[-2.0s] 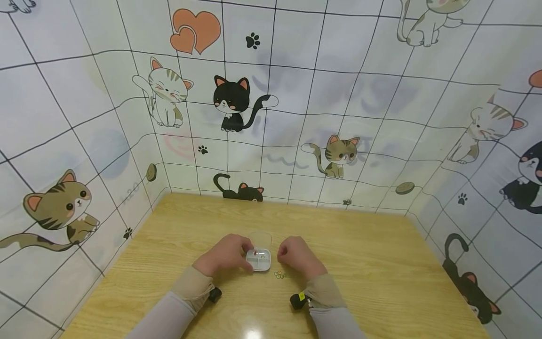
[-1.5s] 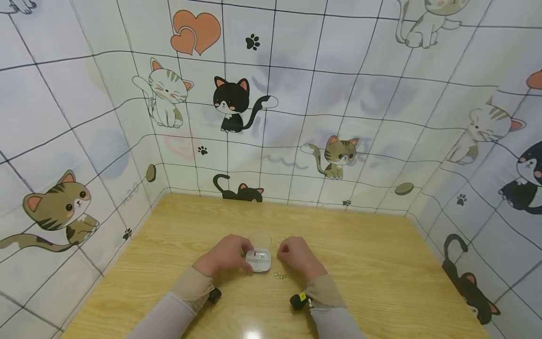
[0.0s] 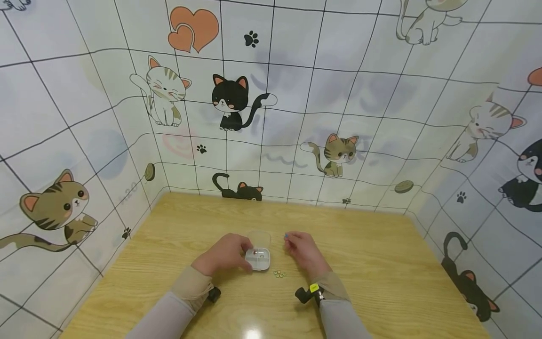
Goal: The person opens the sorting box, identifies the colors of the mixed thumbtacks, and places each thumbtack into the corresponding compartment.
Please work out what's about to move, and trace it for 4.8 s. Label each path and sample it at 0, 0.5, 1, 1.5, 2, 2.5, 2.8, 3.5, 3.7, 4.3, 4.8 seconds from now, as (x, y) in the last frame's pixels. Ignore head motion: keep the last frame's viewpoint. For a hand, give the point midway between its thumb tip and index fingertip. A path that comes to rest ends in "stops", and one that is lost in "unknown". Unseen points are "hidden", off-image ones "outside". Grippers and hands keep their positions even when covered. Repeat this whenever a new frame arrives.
blue thumbtack: (286, 235) (288, 234) (288, 235) (289, 234) (278, 234) (268, 239) (265, 244) (257, 256) (254, 260) stops
right hand: (288, 236) (290, 234) (292, 234) (290, 233) (280, 236) (270, 242) (264, 247) (258, 257) (258, 257) (262, 257) (281, 265)

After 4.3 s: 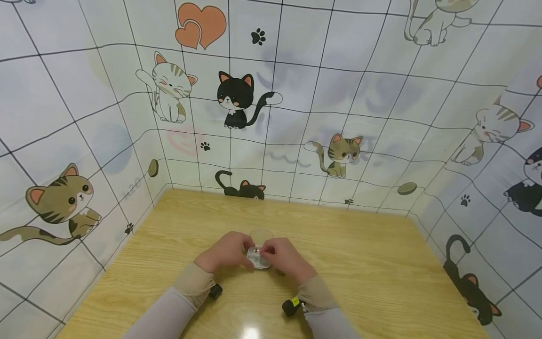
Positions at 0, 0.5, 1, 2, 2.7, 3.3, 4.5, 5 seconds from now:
green thumbtack: (281, 270) (281, 270) (281, 270) (278, 261) (278, 252) (278, 245) (292, 231) (298, 230)
right hand: (264, 256) (283, 264) (289, 272) (283, 261) (283, 256) (281, 244) (295, 231) (302, 231)

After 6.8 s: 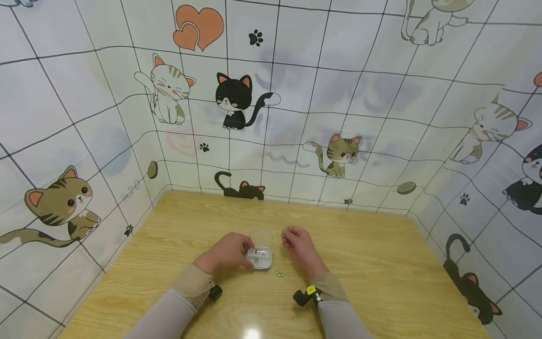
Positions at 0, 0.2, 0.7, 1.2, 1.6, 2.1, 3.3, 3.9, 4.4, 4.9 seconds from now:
green thumbtack: (283, 232) (279, 234) (271, 240) (268, 246) (266, 251) (263, 258) stops
right hand: (286, 233) (281, 235) (274, 242) (269, 248) (267, 254) (266, 257) (268, 256) (276, 261) (281, 269) (282, 269)

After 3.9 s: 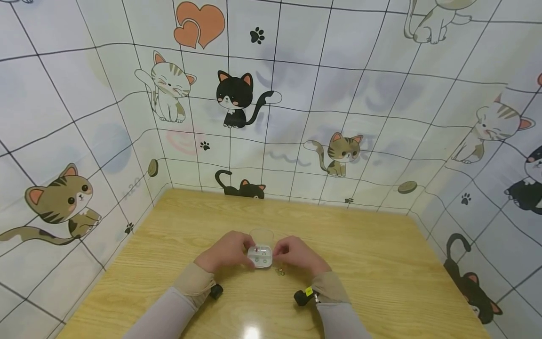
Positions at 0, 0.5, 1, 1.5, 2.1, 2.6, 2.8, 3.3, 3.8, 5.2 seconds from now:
red thumbtack: (278, 270) (278, 270) (278, 269) (277, 262) hidden hidden hidden hidden (277, 245) (287, 232)
right hand: (277, 260) (282, 267) (282, 268) (281, 262) (281, 257) (281, 255) (281, 254) (280, 254) (280, 245) (290, 232)

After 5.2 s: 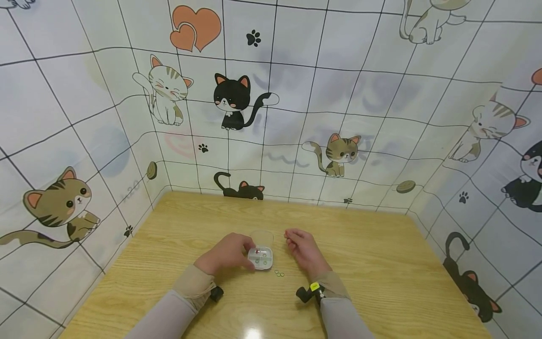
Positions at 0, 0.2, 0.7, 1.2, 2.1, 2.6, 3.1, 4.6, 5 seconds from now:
red thumbtack: (286, 233) (288, 233) (291, 232) (292, 233) (283, 229) (268, 235) (261, 245) (258, 253) (258, 253)
right hand: (289, 233) (290, 232) (294, 231) (295, 232) (286, 229) (271, 237) (265, 244) (274, 251) (280, 267)

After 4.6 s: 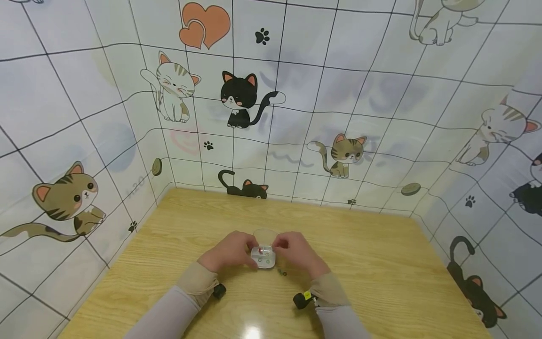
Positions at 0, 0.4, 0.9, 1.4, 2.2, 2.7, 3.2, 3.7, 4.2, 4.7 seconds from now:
light blue thumbtack: (281, 271) (281, 271) (281, 271) (278, 269) (278, 264) (279, 256) (281, 248) (286, 242) (290, 236) (293, 233)
right hand: (277, 250) (282, 266) (281, 270) (283, 268) (283, 264) (281, 257) (283, 248) (288, 242) (292, 237) (296, 234)

